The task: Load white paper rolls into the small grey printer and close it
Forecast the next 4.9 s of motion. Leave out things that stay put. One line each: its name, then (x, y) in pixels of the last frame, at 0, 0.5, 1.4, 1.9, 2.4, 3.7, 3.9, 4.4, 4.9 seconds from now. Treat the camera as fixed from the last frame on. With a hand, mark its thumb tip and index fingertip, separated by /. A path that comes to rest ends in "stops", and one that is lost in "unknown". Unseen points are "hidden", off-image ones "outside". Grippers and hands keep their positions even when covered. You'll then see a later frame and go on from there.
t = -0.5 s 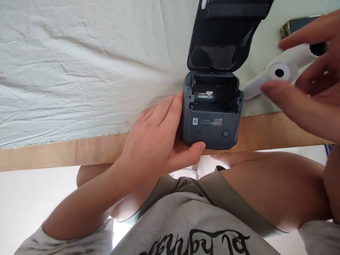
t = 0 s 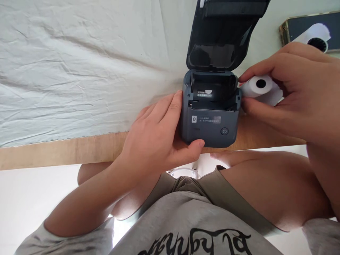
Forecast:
white paper roll with narrow core: (259, 88) (240, 70) (209, 102) (211, 102) hidden hidden hidden (216, 96) (213, 93)
left hand: (197, 139)/(189, 96) (198, 140)/(190, 94) (197, 133)/(190, 94) (198, 119)/(193, 89) (200, 118)/(194, 90) (211, 146)/(190, 97) (210, 148)/(192, 99) (196, 137)/(185, 96) (198, 137)/(181, 95)
right hand: (238, 89)/(235, 80) (224, 78)/(223, 72) (212, 112)/(223, 119) unknown

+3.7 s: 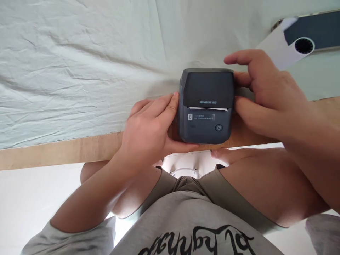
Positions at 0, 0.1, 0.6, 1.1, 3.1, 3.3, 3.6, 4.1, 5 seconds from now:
white paper roll with narrow core: hidden hidden (210, 95) (208, 92) (320, 55) stops
white paper roll with wide core: (284, 50) (284, 50) hidden hidden hidden (259, 73) (246, 78) (243, 85) (242, 81)
left hand: (207, 143)/(187, 97) (207, 144)/(189, 99) (193, 135)/(183, 96) (194, 134)/(179, 95) (197, 126)/(185, 97) (196, 126)/(185, 97) (195, 126)/(185, 97) (196, 129)/(185, 98) (196, 126)/(186, 95)
right hand: (231, 103)/(216, 67) (231, 102)/(215, 67) (234, 72)/(237, 52) (208, 81)/(212, 78) unknown

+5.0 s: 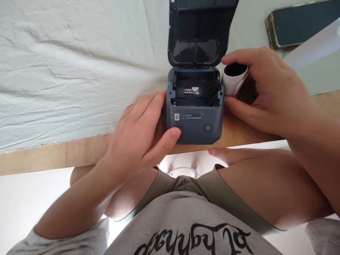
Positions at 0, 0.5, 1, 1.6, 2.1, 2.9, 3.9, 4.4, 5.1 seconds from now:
white paper roll with wide core: (234, 78) (198, 70) (196, 87) (197, 99) (200, 117) stops
left hand: (183, 128)/(175, 95) (182, 132)/(170, 94) (183, 139)/(175, 80) (186, 144)/(193, 111) (184, 139)/(193, 119) (186, 141)/(181, 91) (195, 147)/(171, 91) (135, 97)/(137, 81) (173, 131)/(166, 84)
right hand: (224, 99)/(213, 65) (197, 78)/(197, 67) (201, 82)/(203, 87) (233, 45)/(219, 49) outside (196, 100)/(192, 64) (217, 65)/(210, 65) (223, 68)/(204, 66) (218, 69)/(203, 66)

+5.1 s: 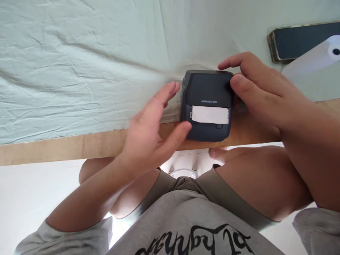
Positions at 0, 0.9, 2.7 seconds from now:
left hand: (188, 126)/(185, 86) (212, 140)/(183, 84) (196, 132)/(189, 90)
right hand: (232, 75)/(212, 72) (231, 82)/(211, 60) (213, 63)/(230, 88)

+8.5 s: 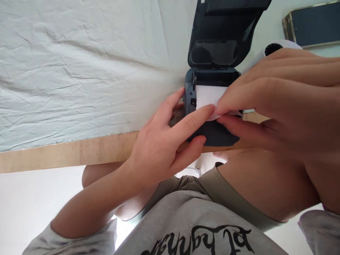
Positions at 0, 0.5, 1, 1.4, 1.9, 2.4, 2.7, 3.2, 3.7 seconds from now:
white paper roll with narrow core: (212, 98) (216, 101) (222, 116) stops
left hand: (193, 136)/(211, 108) (189, 135)/(212, 120) (191, 133)/(214, 114) (202, 136)/(206, 88) (198, 141)/(208, 100) (206, 140)/(202, 99) (206, 139)/(208, 101) (203, 148)/(190, 89) (207, 143)/(189, 93)
right hand: (223, 105)/(218, 116) (255, 58)/(233, 27) (245, 74)/(238, 61) (224, 89)/(217, 62) (224, 100)/(220, 60) (303, 65)/(242, 90) (281, 87)/(239, 92) (245, 90)/(226, 61) (240, 78)/(223, 56)

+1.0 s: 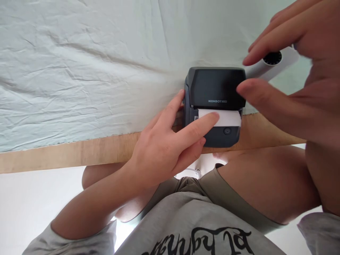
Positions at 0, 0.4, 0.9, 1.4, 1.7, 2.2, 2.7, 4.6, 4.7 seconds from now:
white paper roll with narrow core: (220, 118) (219, 118) (219, 118) (219, 118) (219, 118) (219, 118) (219, 118) (217, 96) (214, 99)
left hand: (191, 134)/(213, 116) (201, 138)/(205, 91) (198, 142)/(208, 102) (205, 141)/(202, 101) (205, 141)/(207, 103) (203, 150)/(190, 91) (206, 145)/(189, 95) (208, 150)/(187, 95) (208, 150)/(187, 95)
right hand: (242, 78)/(236, 64) (222, 92)/(216, 65) (223, 102)/(218, 63) (298, 69)/(241, 92) (278, 90)/(238, 94) (243, 92)/(225, 65) (238, 81)/(221, 60) (223, 86)/(222, 82) (218, 95)/(215, 81)

